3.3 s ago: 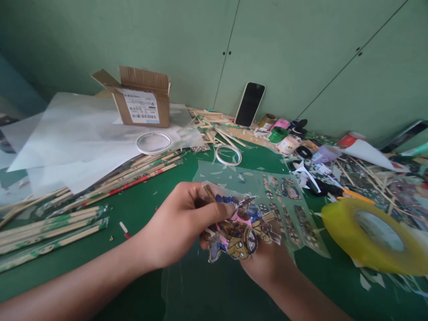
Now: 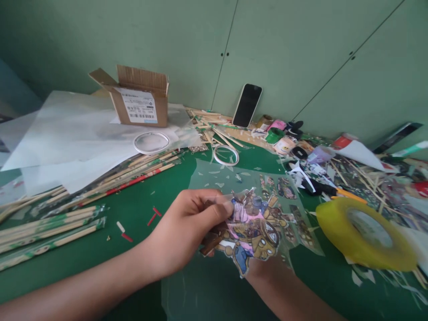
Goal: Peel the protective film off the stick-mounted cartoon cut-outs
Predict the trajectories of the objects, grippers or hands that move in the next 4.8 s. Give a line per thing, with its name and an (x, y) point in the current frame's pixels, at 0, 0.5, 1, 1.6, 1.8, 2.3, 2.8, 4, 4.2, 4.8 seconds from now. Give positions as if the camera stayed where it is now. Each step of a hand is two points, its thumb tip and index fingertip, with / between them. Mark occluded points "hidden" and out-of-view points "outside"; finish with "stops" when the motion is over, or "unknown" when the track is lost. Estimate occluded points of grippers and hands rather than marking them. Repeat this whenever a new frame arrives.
glossy cartoon figure cut-out: (246, 230) (246, 227) (272, 275) (225, 220) (222, 221) (222, 202) (222, 202) (214, 193) (210, 189) (216, 196)
small dark craft blade: hidden hidden (239, 192) (254, 184) (252, 186) (256, 185) hidden (236, 190) (236, 185) (236, 185)
left hand: (237, 203)/(224, 229) (237, 202)/(224, 229) (255, 229)/(236, 252) (231, 202)/(216, 208) (232, 202)/(217, 204) (243, 214)/(230, 215) (230, 189)/(216, 215) (219, 180)/(214, 193) (214, 175)/(208, 186) (222, 186)/(221, 196)

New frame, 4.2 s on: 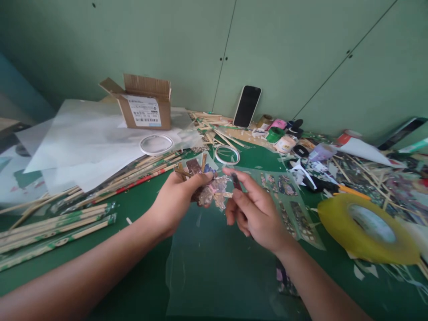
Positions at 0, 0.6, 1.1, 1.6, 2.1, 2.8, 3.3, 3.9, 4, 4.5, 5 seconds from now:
glossy cartoon figure cut-out: (211, 185) (216, 192) (203, 179) (212, 184) (212, 188) (213, 188) (204, 177) (218, 192) (219, 200) (221, 206) (219, 208)
left hand: (215, 173)/(209, 183) (222, 182)/(221, 191) (207, 167)/(211, 170) (215, 171)/(218, 179) (218, 178)/(214, 187) (221, 179)/(217, 187) (210, 167)/(207, 183) (223, 181)/(217, 191) (226, 185)/(216, 198) (230, 192)/(214, 208) (230, 195)/(221, 202)
right hand: (233, 189)/(222, 171) (230, 191)/(229, 211) (233, 189)/(229, 205) (230, 190)/(230, 207) (236, 190)/(225, 185) (234, 187)/(222, 188) (232, 189)/(231, 203) (237, 191)/(230, 194) (235, 197)/(227, 195) (233, 206)/(224, 203) (236, 202)/(226, 194)

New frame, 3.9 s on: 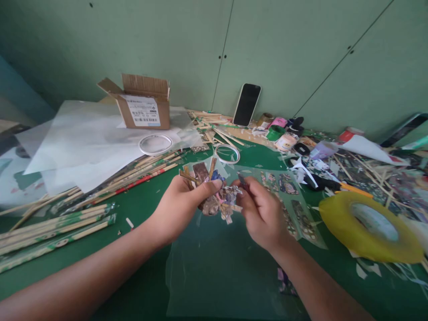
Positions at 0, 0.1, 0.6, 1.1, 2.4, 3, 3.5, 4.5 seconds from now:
glossy cartoon figure cut-out: (217, 192) (218, 199) (220, 206) (218, 208) (218, 213) (219, 214) (219, 211) (223, 205)
left hand: (222, 181)/(216, 191) (225, 184)/(214, 198) (228, 191)/(213, 208) (229, 194)/(220, 202) (232, 201)/(214, 216) (226, 198)/(212, 218) (231, 190)/(216, 209) (228, 184)/(213, 204)
right hand: (237, 190)/(230, 194) (234, 196)/(226, 194) (232, 205)/(224, 202) (236, 201)/(225, 194) (235, 211)/(224, 210) (234, 213)/(229, 218) (231, 212)/(225, 220) (234, 215)/(223, 210)

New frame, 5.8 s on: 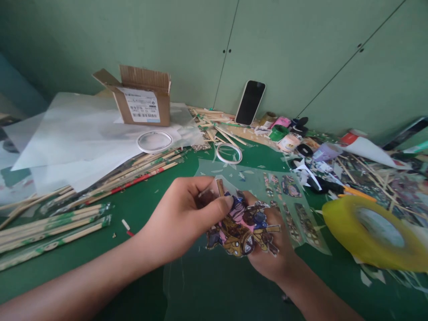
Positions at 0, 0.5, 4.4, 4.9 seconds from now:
glossy cartoon figure cut-out: (239, 225) (241, 229) (247, 238) (245, 244)
left hand: (235, 199)/(228, 215) (234, 200)/(225, 218) (242, 209)/(258, 220) (245, 224)/(226, 232)

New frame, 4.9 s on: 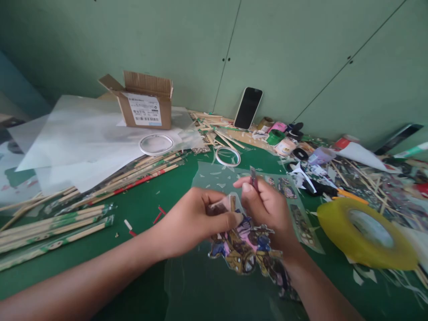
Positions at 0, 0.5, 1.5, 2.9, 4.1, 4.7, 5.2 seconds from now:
glossy cartoon figure cut-out: (243, 241) (234, 229) (229, 210) (219, 203) (219, 206) (220, 209) (220, 209)
small dark craft blade: (253, 177) (254, 185) (265, 185) (238, 196) hidden (243, 197) (241, 202)
left hand: (243, 223)/(225, 230) (240, 216)/(226, 215) (249, 219)/(235, 224) (232, 192)/(220, 207) (231, 198)/(215, 211) (237, 206)/(220, 215) (236, 205)/(220, 218)
right hand: (245, 185)/(236, 187) (239, 193)/(246, 206) (252, 189)/(256, 209) (235, 208)/(231, 214) (237, 206)/(227, 207) (237, 207)/(238, 219) (237, 210)/(243, 228)

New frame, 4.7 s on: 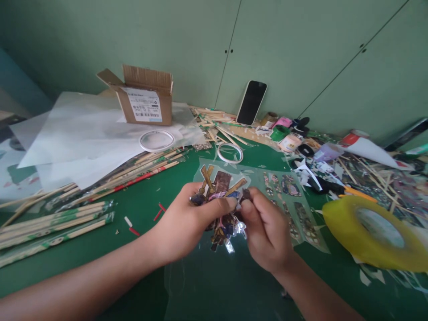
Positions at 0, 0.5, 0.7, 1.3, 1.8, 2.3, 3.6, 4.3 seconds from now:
small dark craft blade: (245, 195) (244, 200) (242, 200) (240, 201) (238, 202) (262, 191) (264, 192) (240, 197)
left hand: (239, 204)/(222, 214) (238, 204)/(221, 216) (238, 203)/(220, 215) (230, 209)/(221, 215) (231, 207)/(220, 220) (241, 200)/(224, 213) (236, 196)/(221, 206) (230, 195)/(220, 205)
right hand: (240, 205)/(240, 218) (239, 209)/(246, 227) (237, 209)/(245, 227) (236, 210)/(239, 227) (235, 209)/(242, 232) (241, 199)/(240, 208) (246, 199)/(243, 205) (238, 205)/(245, 223)

